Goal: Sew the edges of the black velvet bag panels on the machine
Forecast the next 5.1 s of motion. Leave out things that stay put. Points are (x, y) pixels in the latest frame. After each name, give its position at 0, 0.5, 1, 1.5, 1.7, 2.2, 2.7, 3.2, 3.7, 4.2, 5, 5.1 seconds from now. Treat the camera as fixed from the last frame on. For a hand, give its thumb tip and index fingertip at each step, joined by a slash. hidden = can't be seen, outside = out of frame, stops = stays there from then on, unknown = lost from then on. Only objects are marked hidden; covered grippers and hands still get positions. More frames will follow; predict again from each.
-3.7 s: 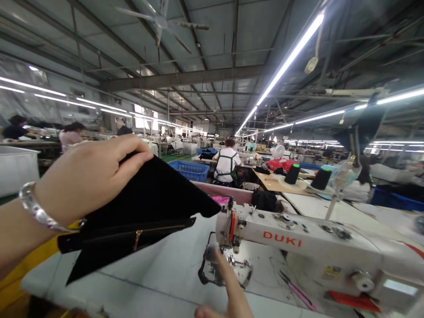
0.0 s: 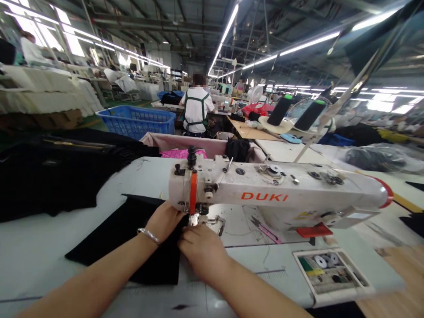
black velvet bag panel with zipper: (132, 238) (131, 241) (130, 244) (129, 245) (130, 241) (134, 243) (136, 243) (137, 242) (138, 237) (140, 229) stops
metal swing-away seam guide: (218, 223) (218, 223) (218, 223) (218, 223) (218, 223) (201, 222) (208, 222) stops
left hand: (186, 213)/(185, 207) (171, 232)/(185, 227) (171, 235)/(185, 227) (174, 236)/(188, 226) (174, 242)/(188, 227) (158, 283)/(177, 259) (157, 260)/(163, 246) (150, 293)/(184, 267) (159, 276)/(187, 261) (164, 257)/(183, 248) (173, 272)/(188, 272) (171, 272)/(188, 273)
right hand: (181, 248)/(179, 249) (187, 251)/(178, 250) (187, 255)/(177, 253) (187, 255)/(176, 254) (189, 257)/(176, 254) (205, 228)/(206, 226) (182, 296)/(181, 291) (179, 300)/(179, 307) (184, 285)/(180, 294) (184, 267)/(183, 275) (189, 282)/(189, 289) (191, 278)/(189, 284)

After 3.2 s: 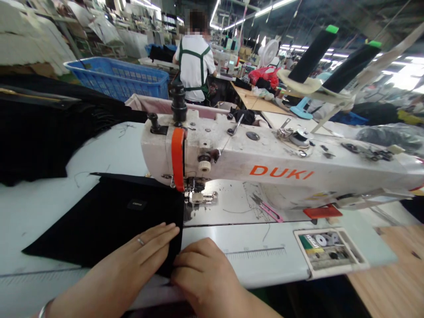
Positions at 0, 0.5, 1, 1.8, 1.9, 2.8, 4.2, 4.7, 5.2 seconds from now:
black velvet bag panel with zipper: (118, 219) (118, 213) (120, 205) (122, 204) (123, 205) (123, 176) (125, 165) hidden hidden
left hand: (140, 266)/(176, 242) (149, 251)/(180, 237) (152, 233)/(175, 224) (161, 250)/(179, 249) (160, 250)/(180, 250) (171, 206)/(181, 210) (174, 190)/(181, 192) unknown
right hand: (169, 277)/(170, 282) (174, 266)/(171, 272) (175, 245)/(174, 251) (181, 259)/(180, 266) (183, 256)/(181, 262) (185, 223)/(181, 216) (189, 213)/(183, 207) (203, 206)/(198, 203) (211, 215)/(202, 205)

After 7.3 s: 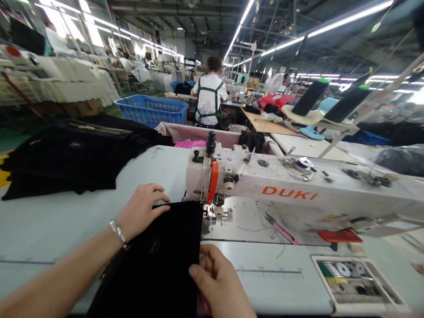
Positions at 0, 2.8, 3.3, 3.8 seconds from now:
black velvet bag panel with zipper: (156, 261) (155, 267) (163, 244) (170, 225)
right hand: (185, 267)/(191, 259) outside unknown

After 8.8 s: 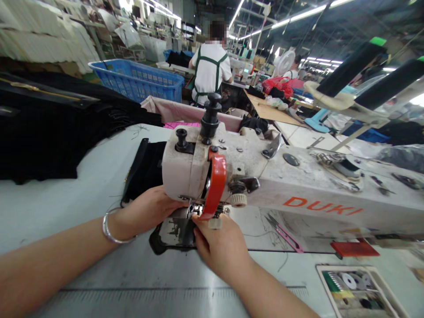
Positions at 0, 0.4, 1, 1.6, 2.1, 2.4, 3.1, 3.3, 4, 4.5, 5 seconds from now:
black velvet bag panel with zipper: (147, 172) (146, 173) (112, 265) (123, 276) (131, 288) (132, 277) (115, 261) (117, 249) (137, 192) (137, 189) (135, 193)
right hand: (200, 231)/(193, 222) (206, 227)/(196, 225) (215, 218)/(208, 219) (201, 257)/(189, 259) (192, 260)/(191, 257) (196, 255)/(191, 256) (198, 272)/(187, 262) (197, 260)/(189, 258) (203, 229)/(196, 226) (199, 230)/(199, 231) (200, 227)/(193, 228)

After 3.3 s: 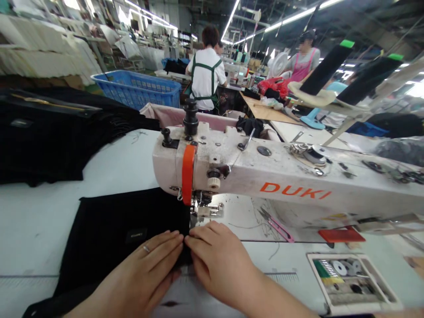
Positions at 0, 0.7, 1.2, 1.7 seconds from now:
black velvet bag panel with zipper: (119, 240) (137, 190) (137, 188) (134, 191)
left hand: (176, 272)/(187, 254) (175, 221)/(186, 214) (177, 218)/(181, 219) (185, 214)/(186, 215)
right hand: (192, 250)/(185, 249) (198, 222)/(191, 220) (194, 224)/(195, 225) (195, 221)/(189, 222)

